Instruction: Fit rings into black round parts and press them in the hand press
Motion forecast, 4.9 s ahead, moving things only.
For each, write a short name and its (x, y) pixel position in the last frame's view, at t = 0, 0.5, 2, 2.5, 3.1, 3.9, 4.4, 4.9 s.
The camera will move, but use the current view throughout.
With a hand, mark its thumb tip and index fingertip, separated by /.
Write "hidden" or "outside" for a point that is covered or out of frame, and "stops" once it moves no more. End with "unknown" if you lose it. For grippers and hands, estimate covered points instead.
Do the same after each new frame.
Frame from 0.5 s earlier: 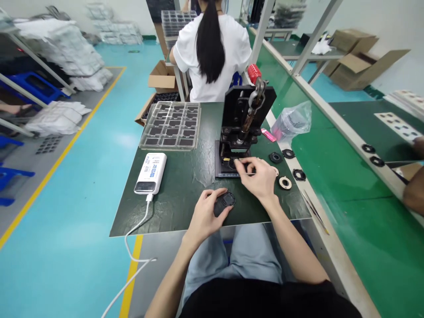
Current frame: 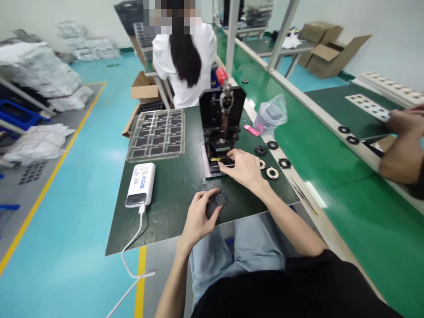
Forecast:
thin metal rod: hidden hidden (243, 162) (237, 158) (243, 181) (241, 183) (233, 182) (239, 185)
black round part: (226, 163) (368, 142) (338, 154) (338, 154) (338, 154) hidden hidden hidden
black round part: (218, 201) (226, 195) (220, 200) stops
left hand: (218, 206)/(219, 191) (229, 197)/(226, 185) (222, 205)/(219, 192) stops
right hand: (222, 165)/(229, 158) (356, 143)/(364, 142) (224, 159)/(226, 161) (225, 156)/(225, 160) (228, 188)/(227, 191) (227, 189)/(225, 192) (224, 186)/(224, 192) (244, 181)/(235, 170)

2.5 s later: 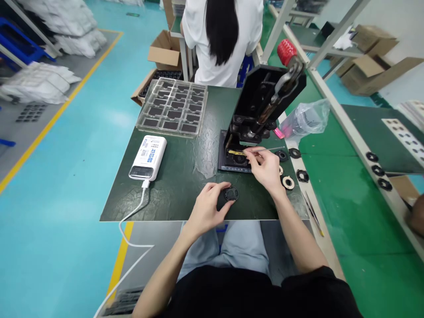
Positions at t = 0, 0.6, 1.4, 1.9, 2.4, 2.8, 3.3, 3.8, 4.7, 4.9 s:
thin metal rod: (260, 156) (260, 182) (257, 183) (249, 180) (259, 186) (248, 180) (245, 183) (245, 183) (241, 182) (265, 178)
right hand: (247, 151)/(244, 154) (241, 185)/(239, 187) (240, 186)/(237, 188) (238, 182)/(236, 188) (266, 184)/(260, 170) (250, 182)/(244, 176) (248, 184)/(241, 180) (247, 185)/(240, 181) (233, 186)/(233, 192) (246, 182)/(244, 186)

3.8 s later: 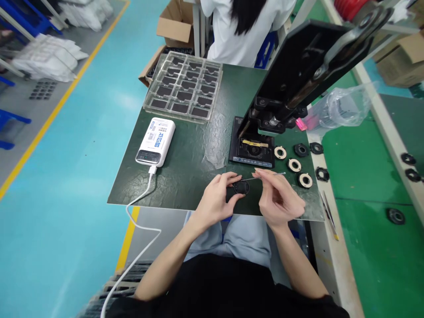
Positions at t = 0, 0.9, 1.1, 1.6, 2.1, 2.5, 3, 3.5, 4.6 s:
thin metal rod: (261, 178) (255, 176) (284, 173) outside hidden hidden hidden hidden hidden
press lever with red handle: (355, 7) (355, 7) (355, 7) (355, 7) outside hidden (357, 97) outside outside
black round part: (240, 187) (238, 187) (240, 185) (251, 165) (254, 148) (255, 149) (255, 149) (255, 149) hidden
left hand: (240, 194)/(239, 178) (238, 192)/(237, 176) (239, 193)/(237, 176) (252, 173)/(244, 153) (252, 154)/(252, 138) (248, 160)/(241, 140) (240, 163)/(231, 149) (241, 163)/(234, 149) (286, 154)/(289, 151)
right hand: (262, 180)/(257, 174) (245, 179)/(244, 185) (262, 175)/(258, 180) outside outside unknown

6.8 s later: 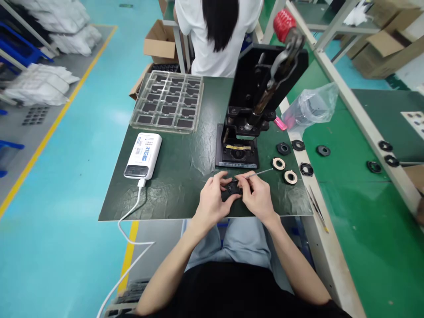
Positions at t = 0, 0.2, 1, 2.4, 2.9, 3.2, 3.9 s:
thin metal rod: (256, 174) (252, 175) (266, 186) (244, 178) (390, 222) (405, 245) hidden
press lever with red handle: (286, 26) (286, 26) (286, 26) (286, 26) (286, 26) (286, 26) (293, 12)
black round part with pale ring: (233, 187) (232, 188) (234, 187) (232, 188) (235, 183) (240, 152) (240, 152)
left hand: (236, 195)/(229, 175) (235, 195)/(229, 174) (238, 195)/(227, 178) (236, 195)/(227, 178) (239, 188)/(227, 165) (242, 158)/(233, 140) (239, 160)/(221, 143)
right hand: (241, 177)/(236, 181) (240, 179)/(235, 183) (273, 183)/(264, 160) (238, 180)/(238, 187) (344, 195)/(337, 186) (368, 217)/(363, 209) outside/(276, 26)

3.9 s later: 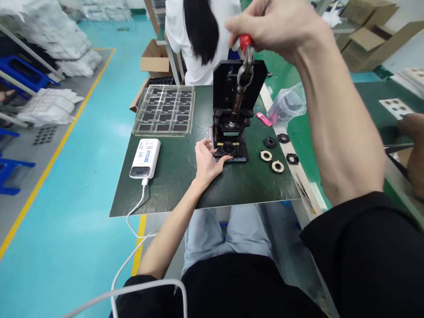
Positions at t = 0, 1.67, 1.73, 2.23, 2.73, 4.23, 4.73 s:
thin metal rod: hidden (274, 102) (273, 104) (256, 146) hidden hidden (300, 151)
press lever with red handle: (246, 37) (266, 56) (266, 58) (246, 109) (249, 45) stops
black round part with pale ring: (229, 149) (229, 149) (229, 149) (229, 149) (229, 149) (407, 164) (379, 158)
black round part: (274, 140) (274, 140) (274, 140) (274, 140) (274, 140) (376, 249) (230, 174)
left hand: (230, 156)/(212, 142) (230, 154)/(213, 146) (229, 154)/(214, 146) (229, 153)/(214, 147) (228, 154)/(214, 149) (362, 256)/(373, 254) (225, 173)/(229, 169)
right hand: (229, 13)/(237, 47) (258, 56)/(250, 63) (259, 58)/(250, 65) (233, 126)/(233, 112) (268, 98)/(266, 114) (402, 144)/(401, 153) (272, 151)/(265, 148)

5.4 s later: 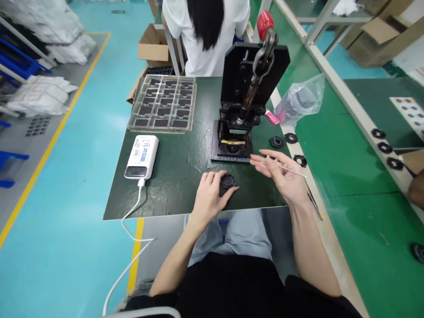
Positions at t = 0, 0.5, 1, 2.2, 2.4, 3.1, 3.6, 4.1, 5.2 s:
thin metal rod: (280, 166) (261, 168) (260, 173) (244, 178) (242, 176) (249, 174) (244, 175) (237, 176) (302, 180)
black round part: (227, 183) (229, 181) (229, 183) (222, 183) (222, 184) (224, 189) (223, 184) (220, 185) (238, 149)
left hand: (234, 186)/(228, 174) (236, 192)/(230, 173) (239, 196)/(231, 175) (234, 193)/(231, 180) (234, 193)/(231, 181) (235, 194)/(230, 181) (236, 194)/(231, 180) (233, 193)/(230, 184) (236, 153)/(229, 142)
right hand: (265, 159)/(258, 155) (249, 169)/(246, 169) (245, 174)/(243, 178) (237, 179)/(235, 185) (236, 177)/(234, 183) (250, 177)/(241, 168) (245, 178)/(232, 171) (232, 180)/(229, 182) (291, 170)/(278, 172)

